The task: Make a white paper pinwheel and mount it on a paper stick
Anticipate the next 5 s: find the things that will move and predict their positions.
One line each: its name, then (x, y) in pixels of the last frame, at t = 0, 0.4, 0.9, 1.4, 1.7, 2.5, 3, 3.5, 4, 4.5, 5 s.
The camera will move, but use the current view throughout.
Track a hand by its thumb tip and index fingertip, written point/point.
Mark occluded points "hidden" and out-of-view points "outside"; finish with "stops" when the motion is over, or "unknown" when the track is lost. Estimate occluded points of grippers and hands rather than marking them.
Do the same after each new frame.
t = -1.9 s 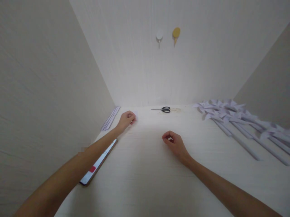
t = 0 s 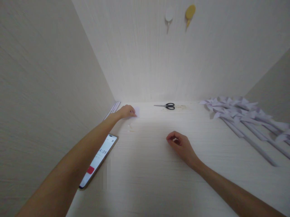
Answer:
white square paper sheet: (136, 112) (136, 112) (136, 113) (134, 102) (147, 87) (164, 133) (169, 147) (169, 149) (168, 150) (164, 159) (164, 165)
left hand: (136, 116)/(134, 115) (138, 117)/(135, 114) (136, 114)/(134, 114) (132, 100)/(130, 101) (145, 89)/(142, 94) (154, 130)/(151, 132) (162, 136)/(160, 139) (159, 135)/(156, 143) (160, 135)/(156, 142) (156, 140)/(151, 148) (157, 146)/(152, 153)
right hand: (169, 140)/(168, 140) (169, 140)/(167, 140) (169, 140)/(167, 140) (169, 140)/(168, 140) (170, 139)/(170, 139) (178, 134)/(180, 130) (182, 137)/(184, 132) (181, 138)/(183, 133) (181, 138)/(184, 133) (195, 148)/(195, 141) (179, 177)/(178, 182)

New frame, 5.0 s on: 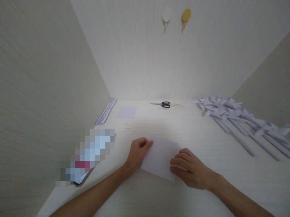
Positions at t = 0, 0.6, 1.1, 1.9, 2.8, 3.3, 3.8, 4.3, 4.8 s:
white square paper sheet: (160, 158) (163, 167) (164, 158) (170, 166) (170, 175) (169, 177) (168, 178) (167, 174) (164, 178)
left hand: (154, 141)/(149, 149) (163, 157)/(164, 165) (153, 143)/(160, 148) (157, 145)/(160, 148) (160, 150)/(164, 154) (159, 150)/(164, 154) (159, 148)/(164, 157) (160, 148)/(164, 153) (161, 146)/(162, 157)
right hand: (174, 169)/(173, 173) (168, 160)/(172, 165) (171, 151)/(173, 156) (169, 159)/(175, 153) (164, 165)/(171, 174) (164, 166)/(172, 174) (164, 166)/(173, 175) (165, 162)/(173, 172) (164, 170)/(173, 179)

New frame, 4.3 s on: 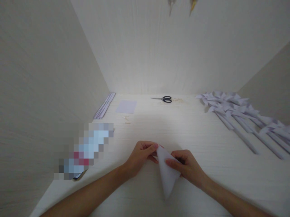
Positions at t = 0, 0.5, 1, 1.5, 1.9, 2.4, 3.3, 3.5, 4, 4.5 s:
white square paper sheet: (167, 171) (164, 176) (169, 161) (171, 175) (177, 158) (166, 140) (166, 143) (165, 143) (161, 141) (160, 149)
left hand: (160, 145)/(165, 150) (161, 143)/(162, 154) (171, 138)/(167, 149) (177, 151)/(173, 160) (175, 150)/(168, 156) (159, 124)/(158, 123) (160, 129)/(165, 116) (163, 132)/(163, 112) (160, 121)/(163, 122) (163, 126)/(168, 122)
right hand: (165, 160)/(173, 169) (164, 168)/(173, 176) (170, 156)/(175, 167) (177, 145)/(179, 153) (186, 137)/(188, 145) (184, 139)/(185, 144) (180, 147)/(181, 154) (181, 147)/(181, 155) (177, 153)/(177, 160) (173, 160)/(176, 168)

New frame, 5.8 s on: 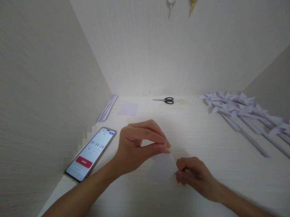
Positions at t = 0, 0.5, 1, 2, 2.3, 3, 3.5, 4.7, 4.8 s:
white square paper sheet: (164, 167) (160, 159) (159, 152) (160, 147) (159, 149) (158, 149) (168, 164) (170, 168) (170, 167)
left hand: (172, 151)/(177, 147) (161, 130)/(165, 135) (156, 120)/(153, 127) (159, 121)/(161, 126) (158, 121)/(161, 127) (157, 121)/(162, 129) (167, 134)/(172, 142) (175, 143)/(177, 149) (174, 142)/(176, 148)
right hand: (175, 173)/(180, 182) (176, 170)/(182, 180) (178, 163)/(188, 172) (177, 158)/(183, 166) (176, 160)/(183, 169) (176, 162)/(184, 172) (174, 156)/(171, 162) (168, 158)/(174, 168) (168, 158)/(174, 168)

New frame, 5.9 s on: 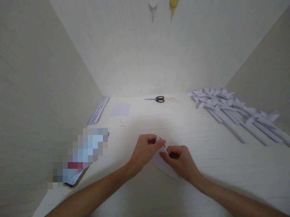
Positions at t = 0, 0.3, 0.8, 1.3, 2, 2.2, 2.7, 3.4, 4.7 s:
left hand: (165, 140)/(164, 147) (165, 141)/(166, 147) (164, 140)/(166, 145) (164, 136)/(166, 143) (162, 135)/(166, 143) (162, 135)/(165, 141) (164, 137)/(166, 141) (158, 129)/(165, 142) (163, 140)/(157, 149)
right hand: (161, 153)/(168, 163) (161, 153)/(167, 162) (162, 153)/(167, 161) (162, 153)/(166, 161) (161, 153)/(166, 161) (161, 154)/(168, 161) (161, 153)/(169, 159) (161, 152)/(168, 160) (162, 148)/(171, 157)

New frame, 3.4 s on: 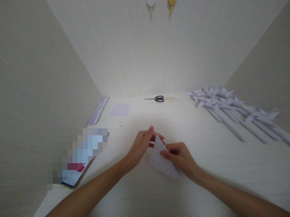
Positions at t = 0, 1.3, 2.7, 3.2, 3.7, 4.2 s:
white square paper sheet: (161, 159) (162, 161) (167, 156) (166, 155) (168, 167) (165, 170)
left hand: (157, 129)/(164, 141) (163, 140)/(157, 149) (166, 146)/(162, 154) (166, 145)/(161, 154) (167, 147)/(164, 156) (167, 147)/(164, 156)
right hand: (160, 152)/(168, 160) (162, 148)/(170, 157) (172, 134)/(170, 141) (172, 133)/(172, 141) (169, 139)/(170, 148) (166, 141)/(173, 153)

